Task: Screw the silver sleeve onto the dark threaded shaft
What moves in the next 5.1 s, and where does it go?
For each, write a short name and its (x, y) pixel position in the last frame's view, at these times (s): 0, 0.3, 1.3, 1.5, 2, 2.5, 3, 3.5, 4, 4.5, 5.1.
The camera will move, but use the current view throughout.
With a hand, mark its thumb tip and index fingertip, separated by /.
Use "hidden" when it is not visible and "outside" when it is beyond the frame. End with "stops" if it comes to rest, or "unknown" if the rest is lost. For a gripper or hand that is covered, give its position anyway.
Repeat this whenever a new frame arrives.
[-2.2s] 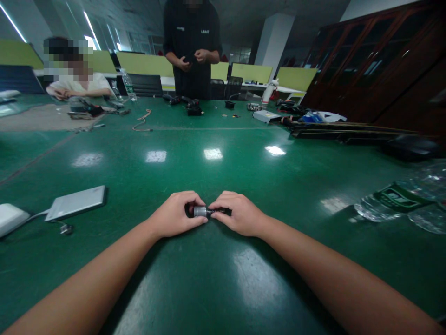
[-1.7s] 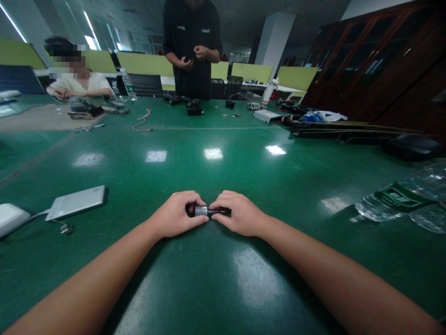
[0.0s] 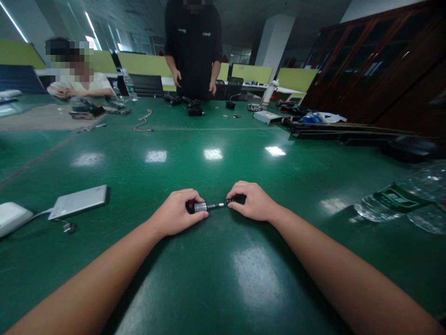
dark threaded tube: (236, 200) (233, 202) (223, 209) (223, 210) (222, 210) (224, 211) (225, 210) (230, 206) (233, 203) (224, 207) (223, 207)
right hand: (229, 205)/(227, 202) (224, 208)/(221, 205) (215, 213)/(210, 210) (214, 215)/(210, 211) (214, 216)/(210, 212) (216, 215)/(213, 212) (216, 216)/(215, 212) (225, 211)/(223, 210) (227, 209)/(225, 207) (217, 213)/(210, 208) (215, 211)/(209, 207)

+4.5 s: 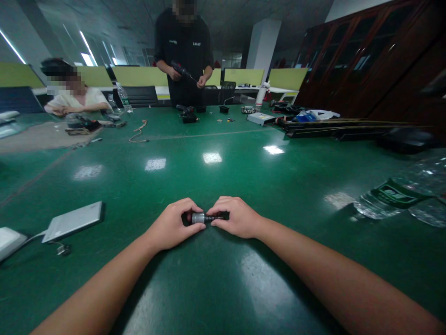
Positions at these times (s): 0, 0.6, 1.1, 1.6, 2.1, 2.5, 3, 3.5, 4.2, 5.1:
dark threaded tube: (220, 217) (218, 217) (218, 217) (218, 215) (217, 216) (220, 217) (222, 216) (232, 207) (219, 218) (219, 219)
right hand: (212, 223)/(205, 219) (211, 222)/(205, 218) (210, 223)/(205, 218) (210, 223)/(206, 218) (210, 223)/(207, 219) (212, 224)/(209, 220) (215, 223)/(214, 219) (226, 214)/(223, 213) (211, 225)/(206, 220) (210, 226)/(204, 221)

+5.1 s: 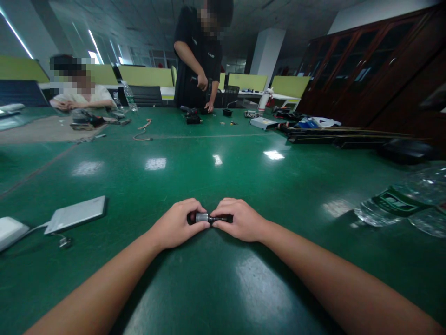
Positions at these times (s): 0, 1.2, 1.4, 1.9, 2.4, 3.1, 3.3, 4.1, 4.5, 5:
dark threaded tube: (223, 218) (232, 208) (231, 209) (223, 217) (222, 218) (224, 218) (225, 217) (227, 214) (232, 205) (225, 215)
right hand: (214, 225)/(208, 220) (225, 213)/(223, 210) (223, 214)/(220, 211) (214, 223)/(209, 219) (213, 225)/(209, 221) (216, 225)/(212, 222) (217, 222)/(212, 220) (220, 219)/(217, 217) (226, 209)/(224, 207) (218, 221)/(212, 215)

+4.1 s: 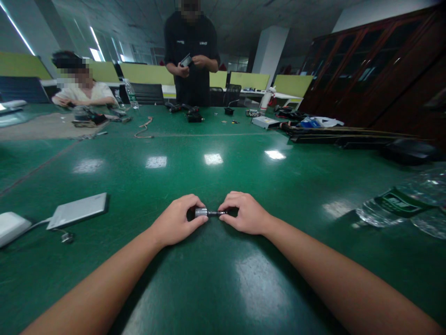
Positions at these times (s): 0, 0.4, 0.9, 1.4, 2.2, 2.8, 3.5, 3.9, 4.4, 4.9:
dark threaded tube: (229, 212) (234, 203) (226, 213) (224, 215) (225, 217) (226, 216) (233, 208) (228, 212) (225, 218) (224, 218)
left hand: (207, 217)/(205, 213) (205, 215)/(202, 211) (210, 226)/(208, 215) (208, 224)/(207, 216) (209, 225)/(208, 217) (208, 224)/(207, 217) (205, 216)/(202, 212) (208, 226)/(205, 216) stops
right hand: (221, 217)/(218, 215) (228, 207)/(225, 205) (219, 219)/(214, 213) (216, 220)/(210, 217) (216, 224)/(213, 221) (218, 224)/(217, 221) (226, 214)/(225, 212) (219, 219)/(217, 213) (216, 224)/(212, 220) (215, 225)/(212, 221)

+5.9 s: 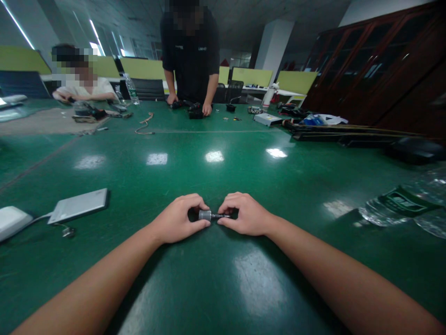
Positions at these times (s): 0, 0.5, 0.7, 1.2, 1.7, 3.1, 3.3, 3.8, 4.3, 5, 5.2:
dark threaded tube: (228, 214) (231, 212) (232, 211) (235, 207) (225, 213) (224, 216) (224, 216) (226, 216) (227, 215) (229, 213) (231, 212)
right hand: (220, 222)/(220, 219) (222, 220)/(222, 218) (225, 218)/(224, 216) (228, 212)/(227, 211) (217, 219)/(213, 215) (215, 222)/(212, 219) (215, 222)/(213, 219) (218, 223)/(215, 219) (219, 221)/(217, 218) (222, 219)/(221, 217) (224, 218)/(222, 215)

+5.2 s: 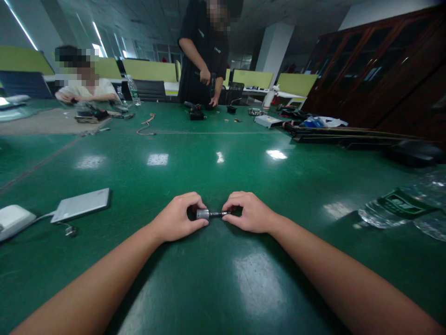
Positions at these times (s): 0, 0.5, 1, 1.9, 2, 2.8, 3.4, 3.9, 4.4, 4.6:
left hand: (206, 222)/(205, 214) (206, 222)/(204, 214) (210, 221)/(209, 214) (210, 223)/(208, 214) (210, 223)/(208, 214) (213, 221)/(214, 214) stops
right hand: (224, 218)/(223, 215) (225, 217)/(222, 215) (218, 219)/(213, 215) (216, 221)/(213, 217) (216, 221)/(213, 217) (216, 221)/(212, 218) (218, 221)/(213, 218) (220, 221)/(215, 218) (222, 220)/(218, 217) (223, 219)/(219, 217)

